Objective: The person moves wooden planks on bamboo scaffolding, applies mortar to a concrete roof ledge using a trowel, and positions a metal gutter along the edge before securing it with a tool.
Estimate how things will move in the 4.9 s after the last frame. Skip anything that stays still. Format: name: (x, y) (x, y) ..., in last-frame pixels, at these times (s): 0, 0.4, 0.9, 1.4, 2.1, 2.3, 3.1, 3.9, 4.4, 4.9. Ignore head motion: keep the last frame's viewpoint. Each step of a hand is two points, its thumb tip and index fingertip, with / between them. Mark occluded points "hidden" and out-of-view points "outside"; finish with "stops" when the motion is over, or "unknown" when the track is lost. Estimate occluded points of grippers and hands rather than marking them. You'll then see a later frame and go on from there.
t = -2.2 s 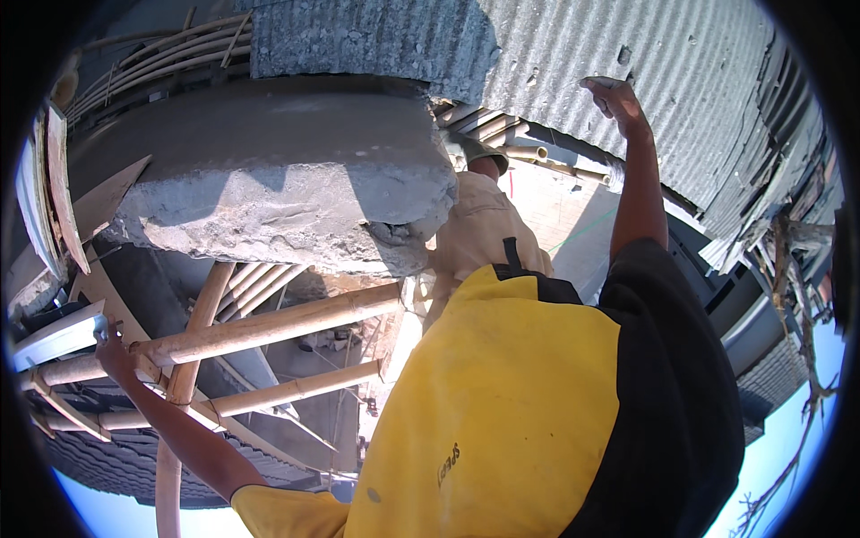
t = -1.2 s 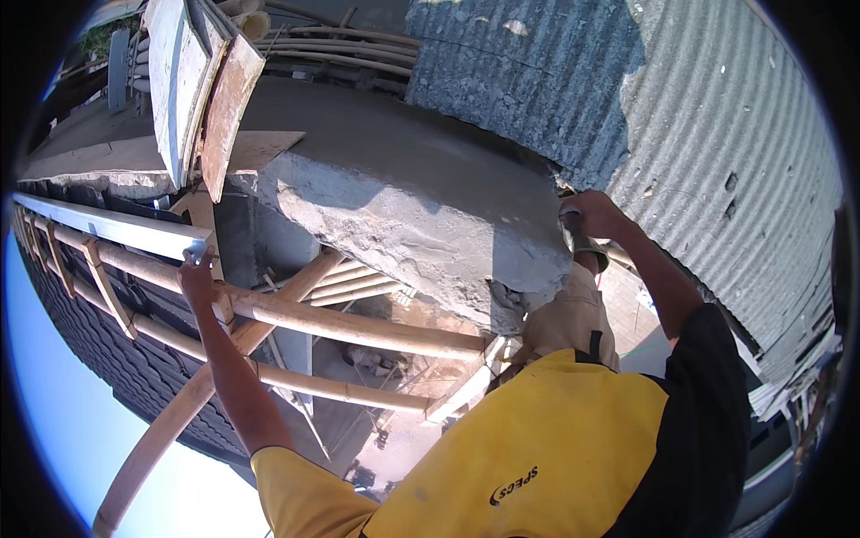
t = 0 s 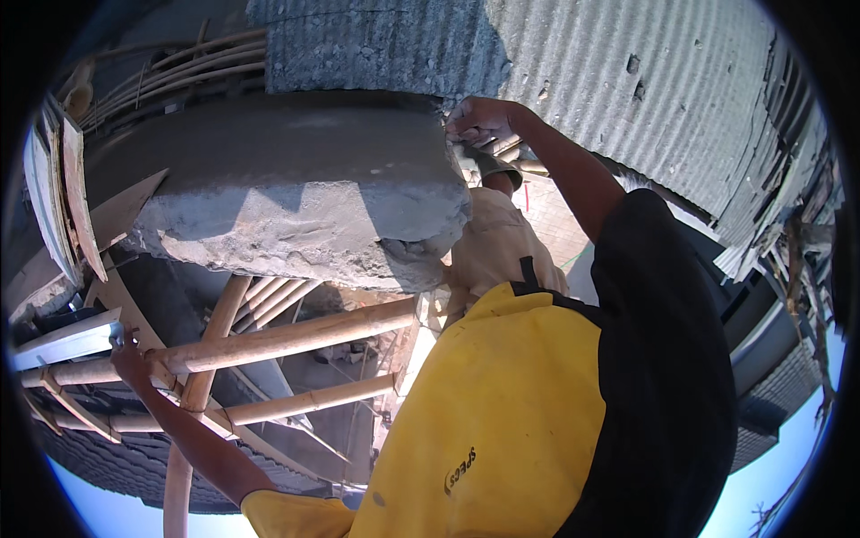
long silver metal gutter channel: (67, 340) (71, 345) (72, 338) (68, 347) (62, 358) (65, 360) (68, 352) stops
left hand: (128, 325)/(120, 332) (132, 330)/(119, 334) (127, 331)/(120, 325) (133, 340)/(115, 328) (135, 319)/(128, 333) (138, 323)/(122, 340) (452, 153)/(446, 145) (451, 158)/(451, 151) stops
right hand: (458, 138)/(459, 144) (458, 139)/(461, 144) (457, 132)/(461, 136) (495, 141)/(494, 146) (501, 133)/(499, 138) (500, 132)/(500, 138) (498, 136)/(496, 134) (496, 146)/(491, 141) (475, 164)/(475, 162) (473, 163)/(472, 164)

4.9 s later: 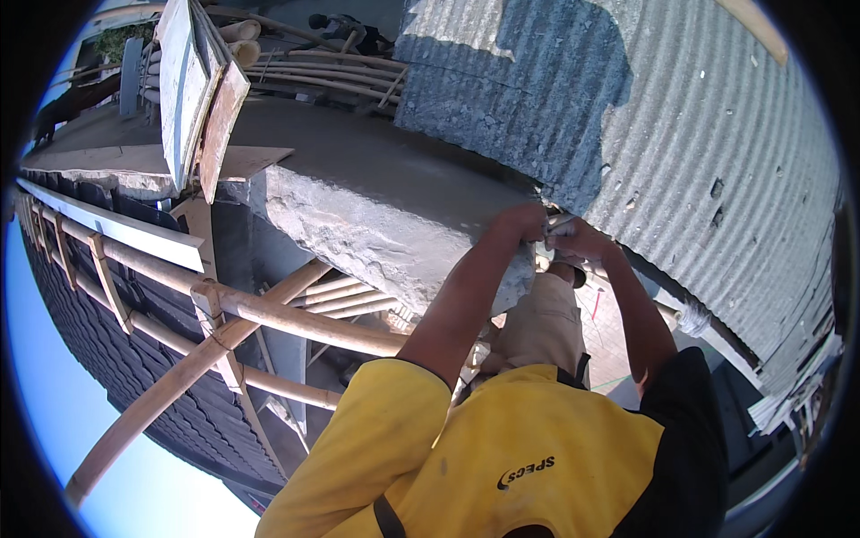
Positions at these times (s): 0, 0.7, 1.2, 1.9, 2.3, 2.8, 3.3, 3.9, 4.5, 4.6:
right hand: (548, 249)/(548, 250) (544, 232)/(547, 233) (541, 250)/(542, 254) (534, 254)/(538, 261) (538, 251)/(546, 252) (532, 230)/(540, 229) (530, 255)/(537, 258) (548, 246)/(557, 252) (548, 246)/(554, 250) (545, 256)/(549, 265)

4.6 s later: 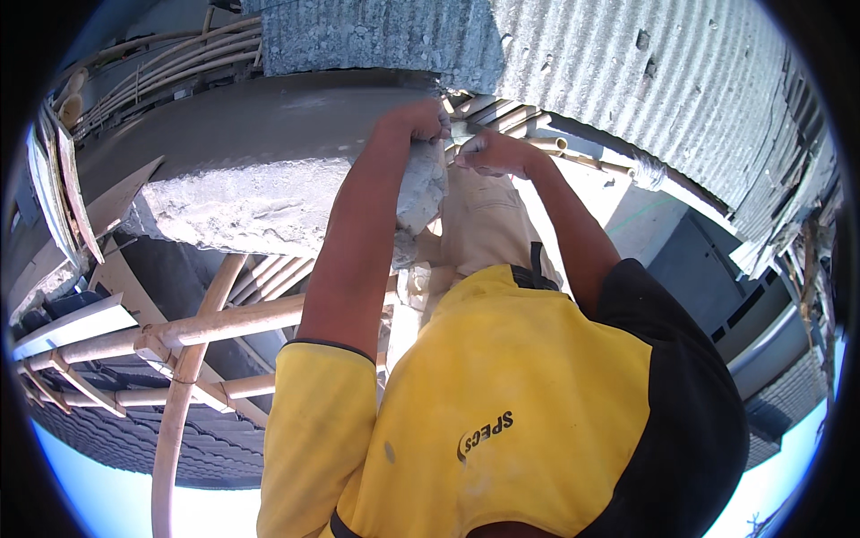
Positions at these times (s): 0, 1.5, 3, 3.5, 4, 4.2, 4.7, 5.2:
left hand: (436, 136)/(443, 136) (447, 134)/(441, 131) (408, 341)/(394, 348) (418, 335)/(411, 355) (384, 304)/(380, 314) (421, 318)/(419, 330) (584, 389)/(597, 392) (583, 372)/(590, 375)
right hand: (459, 146)/(468, 154) (464, 149)/(470, 154) (271, 167)/(258, 102) (281, 155)/(255, 100) (268, 152)/(244, 97) (267, 158)/(243, 103) (275, 161)/(253, 106) (273, 162)/(250, 110)

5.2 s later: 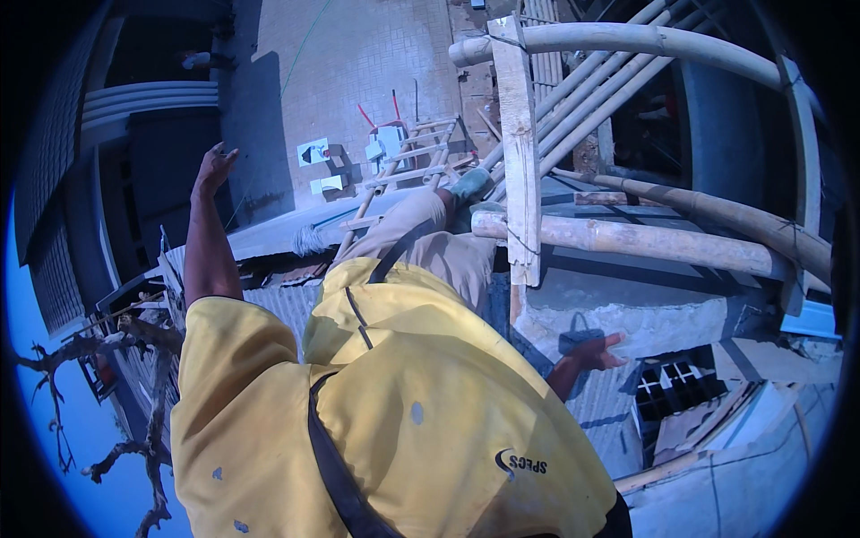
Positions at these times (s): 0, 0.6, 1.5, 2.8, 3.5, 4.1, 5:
left hand: (237, 149)/(222, 142) (263, 161)/(252, 152) (209, 131)/(192, 134) (254, 144)/(240, 145) (278, 139)/(265, 132) (298, 170)/(291, 165) (299, 145)/(298, 147)
right hand: (621, 333)/(624, 359) (621, 338)/(621, 362) (623, 329)/(624, 359) (620, 326)/(623, 353) (624, 325)/(627, 353) (621, 324)/(626, 357) (729, 298)/(746, 312)

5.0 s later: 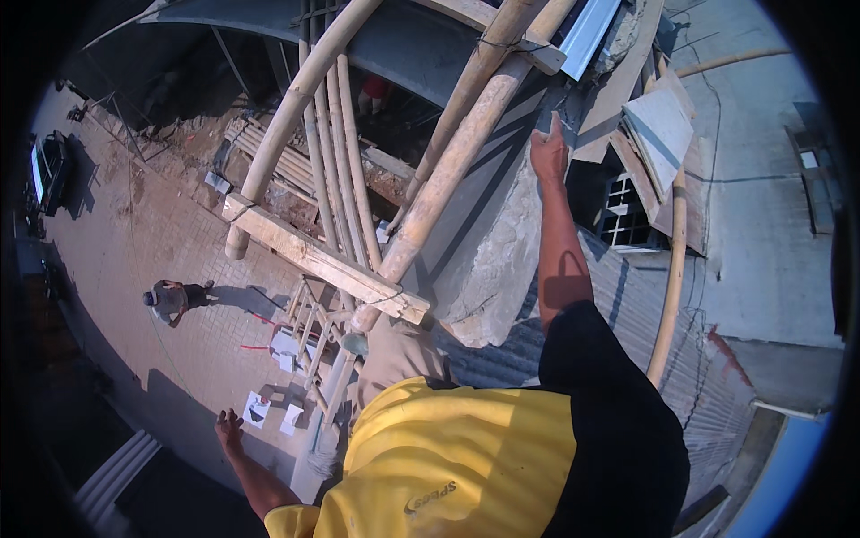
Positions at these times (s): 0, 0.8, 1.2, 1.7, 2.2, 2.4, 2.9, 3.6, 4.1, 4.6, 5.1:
bundle of thin tie wire: hidden hidden hidden hidden hidden hidden hidden hidden (260, 268) (223, 258) (202, 292)
left hand: (228, 406)/(229, 407) (263, 376)/(259, 381) (271, 380)/(268, 384) (284, 371)/(283, 375) (287, 369)/(291, 371) (287, 372)/(294, 372) (290, 380)/(300, 379) (246, 346)/(263, 347) (228, 247)/(245, 242) (228, 250)/(219, 249) (216, 281)/(202, 277)
right hand: (536, 133)/(558, 119) (515, 172)/(560, 169) (575, 139)/(598, 146) (294, 233)/(286, 202) (271, 319)/(270, 309) (279, 312)/(279, 302) (291, 295)/(291, 290) (262, 276)/(276, 239) (257, 274)/(246, 257) (278, 284)/(265, 269) (249, 291)/(232, 259)

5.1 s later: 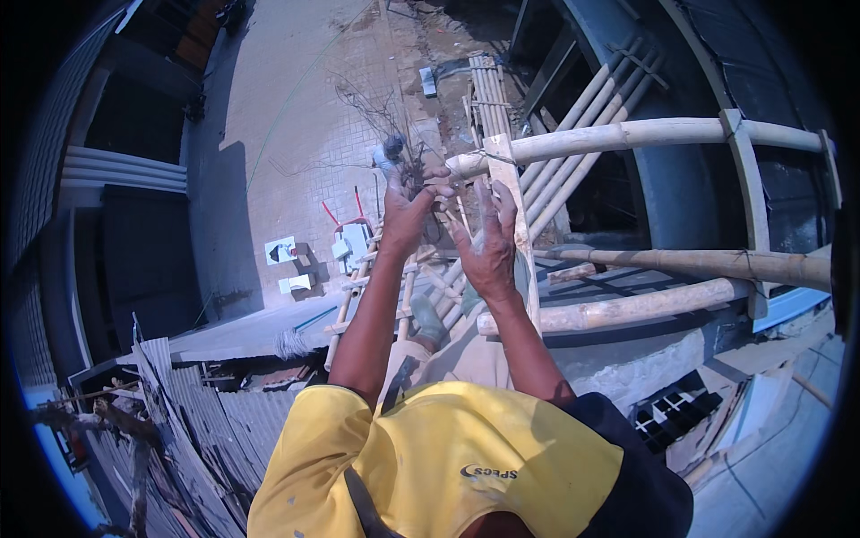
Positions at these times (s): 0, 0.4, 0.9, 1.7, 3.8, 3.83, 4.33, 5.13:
bundle of thin tie wire: (414, 175) (400, 209) (361, 167) (444, 51) hidden hidden (721, 391) hidden
left hand: (438, 183)/(425, 164) (402, 172)/(395, 163) (375, 136)/(385, 139) outside/(490, 3) (665, 454)/(690, 447) (663, 457)/(685, 447) (716, 395)/(717, 399) (776, 319)/(773, 323)
right hand: (464, 225)/(481, 191) (502, 288)/(515, 284) outside (607, 393)/(605, 397) (662, 459)/(651, 470) (671, 462)/(660, 472) (708, 448)/(716, 445) (750, 356)/(748, 354)

